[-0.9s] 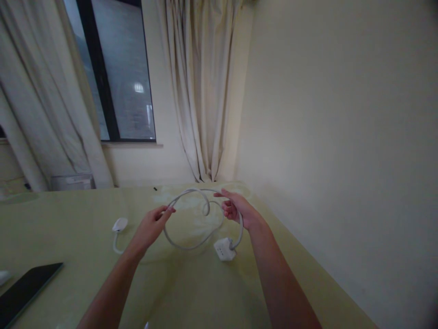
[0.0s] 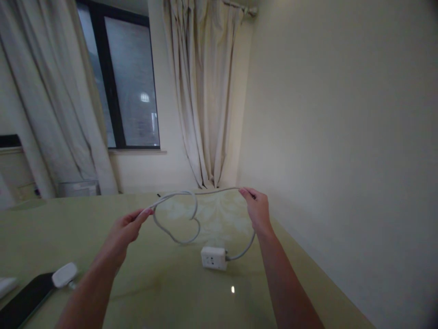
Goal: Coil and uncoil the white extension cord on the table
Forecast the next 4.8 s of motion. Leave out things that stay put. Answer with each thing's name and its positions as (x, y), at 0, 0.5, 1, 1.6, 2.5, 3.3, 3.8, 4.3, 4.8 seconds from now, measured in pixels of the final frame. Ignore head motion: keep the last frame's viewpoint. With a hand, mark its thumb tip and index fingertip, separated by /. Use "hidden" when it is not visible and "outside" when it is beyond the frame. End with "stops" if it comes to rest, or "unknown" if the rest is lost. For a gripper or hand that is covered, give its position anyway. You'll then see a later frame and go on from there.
white extension cord: (188, 215) (174, 206) (179, 214) (175, 207) (179, 218) (194, 218) (225, 239) (234, 244) (215, 226)
left hand: (153, 210)/(154, 214) (144, 213)/(146, 216) (170, 221)/(163, 234) (160, 201)/(168, 202) (162, 216)/(167, 216) (186, 223)/(187, 210) (212, 261)/(222, 235) (218, 271)/(232, 242) (210, 235)/(209, 205)
right hand: (240, 189)/(238, 191) (263, 184)/(263, 189) (245, 183)/(243, 186) (229, 184)/(223, 181) (217, 192)/(213, 187) (242, 179)/(235, 171) (271, 177)/(280, 166) (273, 180)/(284, 172) (267, 179)/(272, 171)

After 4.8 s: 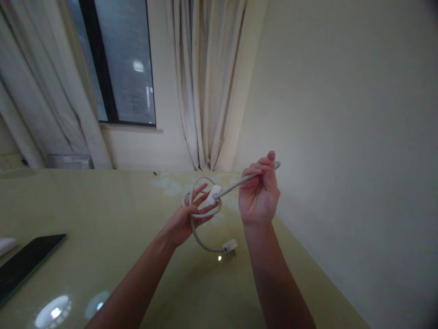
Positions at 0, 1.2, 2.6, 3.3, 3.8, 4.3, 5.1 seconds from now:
white extension cord: (211, 203) (197, 200) (158, 192) (188, 201) (188, 196) (196, 188) (172, 214)
left hand: (205, 211)/(206, 185) (199, 191)/(203, 178) (145, 176)/(147, 181) (190, 200)/(175, 214) (158, 177)/(155, 205) (135, 176)/(135, 183) (112, 190)/(114, 171)
right hand: (267, 162)/(273, 155) (196, 188)/(198, 189) (191, 189)/(189, 198) (209, 185)/(212, 192) (242, 169)/(239, 178) (277, 178)/(272, 187) (245, 207)/(243, 218)

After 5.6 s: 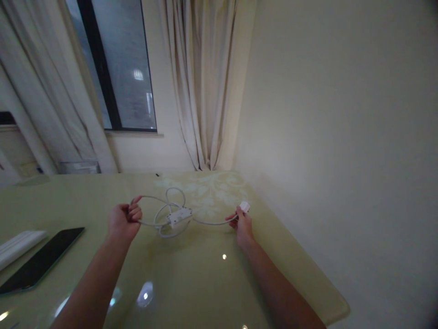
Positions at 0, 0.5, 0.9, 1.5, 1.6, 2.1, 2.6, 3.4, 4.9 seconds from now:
white extension cord: (175, 212) (179, 215) (178, 213) (177, 216) (176, 216) (177, 215) (181, 220) (187, 221) (194, 224)
left hand: (135, 202)/(139, 195) (174, 227)/(176, 215) (176, 225)/(178, 220) (173, 224)/(177, 213) (173, 227)/(177, 216) (173, 231)/(178, 225) (182, 235)/(182, 239) (189, 240)/(200, 239) (174, 224)/(179, 225)
right hand: (237, 202)/(235, 213) (237, 203)/(236, 213) (239, 204)/(237, 213) (241, 200)/(241, 208) (241, 200)/(242, 208) (243, 200)/(243, 207) (247, 200)/(247, 207) (233, 207)/(239, 198) (248, 198)/(245, 202)

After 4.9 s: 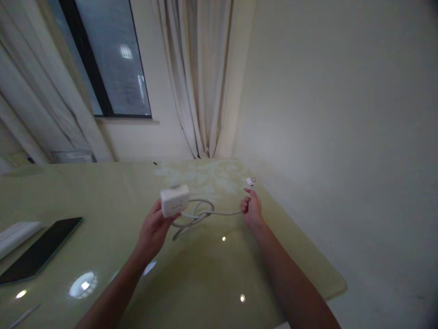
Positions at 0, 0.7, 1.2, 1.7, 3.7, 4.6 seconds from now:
white extension cord: (196, 212) (194, 226) (195, 222) (194, 224) (146, 203) (149, 199)
left hand: (175, 212)/(180, 213) (101, 193)/(109, 201) (177, 211)/(181, 210) (175, 213)/(176, 209) (131, 200)/(95, 193) (143, 210)/(143, 198)
right hand: (250, 186)/(246, 190) (277, 183)/(271, 184) (238, 190)/(231, 190) (238, 190)/(231, 188) (161, 231)/(164, 212) (162, 226)/(166, 209)

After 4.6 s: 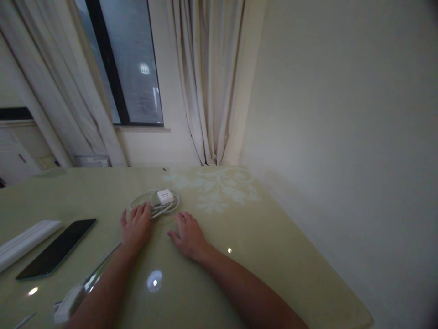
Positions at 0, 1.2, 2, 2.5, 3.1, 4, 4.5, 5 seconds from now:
white extension cord: (156, 205) (169, 193) (166, 184) (159, 178) (173, 173) (107, 160) (178, 182) (141, 175)
left hand: (150, 216)/(151, 204) (180, 194)/(175, 199) (154, 163)/(169, 176) (155, 165)/(163, 160) (177, 181)/(180, 170) (103, 155)/(112, 152) (179, 171)/(185, 174) (132, 162)/(134, 159)
right hand: (167, 234)/(172, 216) (191, 209)/(194, 200) (165, 226)/(168, 229) (189, 192)/(195, 198) (206, 176)/(208, 180) (197, 186)/(198, 190) (180, 200)/(180, 195) (166, 229)/(166, 210)

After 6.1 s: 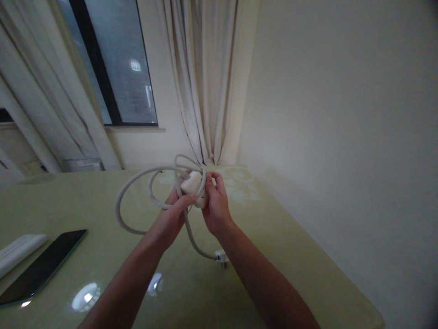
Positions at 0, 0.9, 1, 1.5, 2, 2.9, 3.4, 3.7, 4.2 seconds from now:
white extension cord: (172, 190) (172, 192) (172, 191) (185, 194) (196, 205) (192, 204) (192, 202) (203, 196) (228, 190)
left hand: (197, 191)/(196, 174) (206, 196)/(206, 184) (202, 195)/(202, 184) (196, 206)/(204, 189) (178, 193)/(173, 196) (173, 186)/(172, 187) (174, 173)/(184, 186) (195, 203)/(196, 198) (202, 227)/(197, 238)
right hand: (208, 173)/(207, 177) (185, 187)/(196, 177) (187, 186)/(197, 177) (205, 176)/(220, 162) (223, 170)/(233, 174) (220, 166)/(216, 174) (199, 177)/(201, 186) (223, 163)/(218, 172) (262, 158)/(259, 152)

